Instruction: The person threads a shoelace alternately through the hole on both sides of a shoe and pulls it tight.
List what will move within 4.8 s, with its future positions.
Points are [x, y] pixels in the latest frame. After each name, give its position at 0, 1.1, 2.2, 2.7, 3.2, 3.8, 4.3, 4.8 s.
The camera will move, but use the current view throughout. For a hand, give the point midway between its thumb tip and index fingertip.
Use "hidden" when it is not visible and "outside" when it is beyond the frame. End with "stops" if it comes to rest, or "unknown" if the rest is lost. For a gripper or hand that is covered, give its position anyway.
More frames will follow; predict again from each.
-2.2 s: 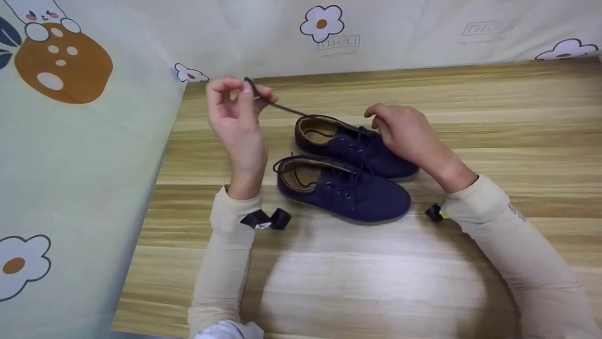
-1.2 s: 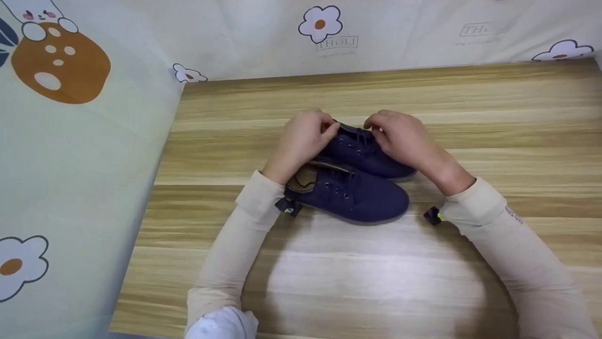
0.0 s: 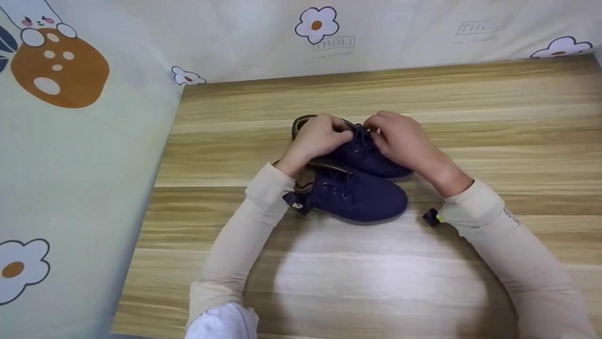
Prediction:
left hand: [346, 138] [330, 126] [331, 132] [343, 139] [339, 130] [335, 128] [326, 129] [328, 133]

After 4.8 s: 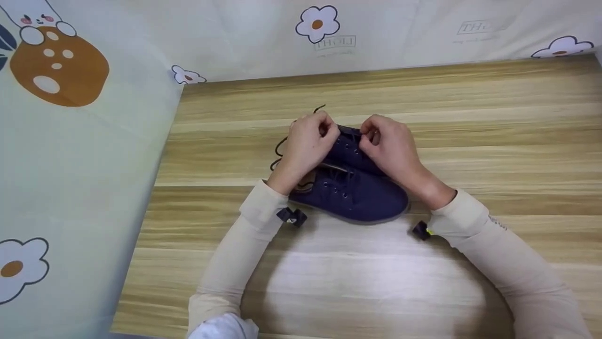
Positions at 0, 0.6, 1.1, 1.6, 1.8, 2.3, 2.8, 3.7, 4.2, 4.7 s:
dark shoelace: [350, 133] [351, 132] [354, 132] [352, 131] [351, 131] [352, 134] [349, 131] [354, 129] [356, 133] [363, 134]
left hand: [329, 132] [337, 137] [345, 134] [336, 132] [332, 132] [326, 138] [324, 130] [342, 124] [319, 121] [354, 144]

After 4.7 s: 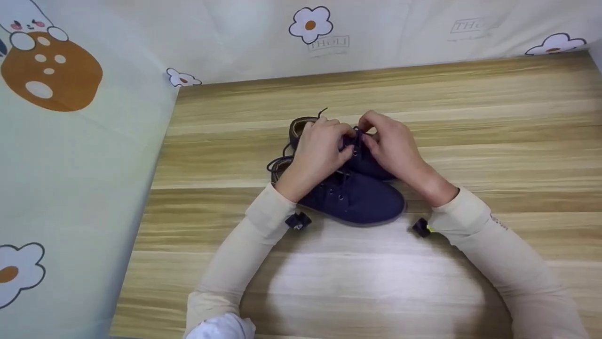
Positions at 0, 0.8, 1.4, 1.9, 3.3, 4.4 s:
dark shoelace: [357, 134] [351, 135] [349, 133] [331, 126] [338, 110] [303, 119]
navy blue shoe: [356, 154] [349, 153] [348, 152] [348, 151] [336, 156] [336, 156]
left hand: [349, 144] [337, 135] [333, 133] [312, 119] [318, 97] [293, 117]
right hand: [359, 135] [357, 139] [358, 141] [359, 142] [330, 147] [313, 117]

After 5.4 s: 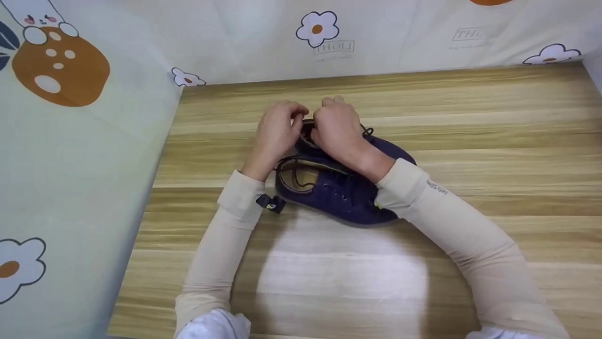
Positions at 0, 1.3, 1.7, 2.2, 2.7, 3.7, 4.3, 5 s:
dark shoelace: [308, 122] [342, 140] [342, 140] [341, 141] [332, 137] [341, 137] [330, 125] [331, 133]
left hand: [300, 116] [331, 145] [332, 145] [334, 148] [321, 135] [322, 153] [301, 131] [333, 141]
right hand: [316, 131] [341, 142] [341, 143] [336, 139] [336, 136] [347, 123] [347, 130] [341, 141]

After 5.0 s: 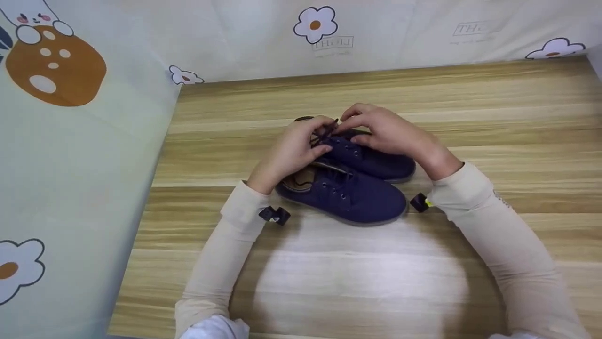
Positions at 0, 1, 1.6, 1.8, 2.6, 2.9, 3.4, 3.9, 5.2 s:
dark shoelace: [329, 131] [315, 132] [317, 124] [318, 127] [311, 127] [309, 125] [310, 124] [317, 102] [342, 128]
left hand: [332, 139] [308, 124] [307, 133] [306, 137] [303, 140] [300, 140] [299, 138] [303, 114] [327, 134]
right hand: [339, 139] [338, 130] [321, 135] [323, 134] [317, 129] [315, 130] [316, 128] [327, 95] [342, 128]

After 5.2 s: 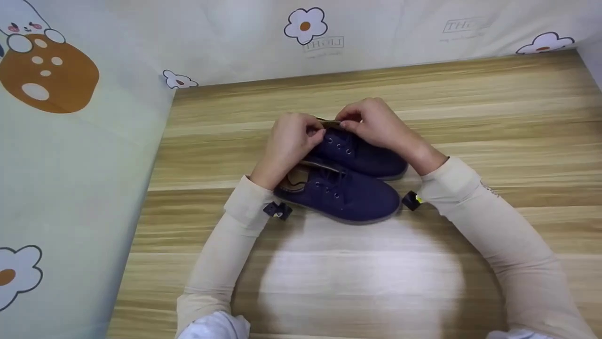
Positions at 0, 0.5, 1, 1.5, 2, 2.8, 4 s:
dark shoelace: [334, 127] [337, 129] [341, 130] [336, 115] [331, 105] [328, 116] [336, 125]
left hand: [319, 134] [328, 132] [332, 128] [330, 117] [313, 87] [314, 120] [328, 128]
right hand: [334, 127] [336, 124] [337, 123] [335, 109] [334, 129] [336, 124] [339, 127]

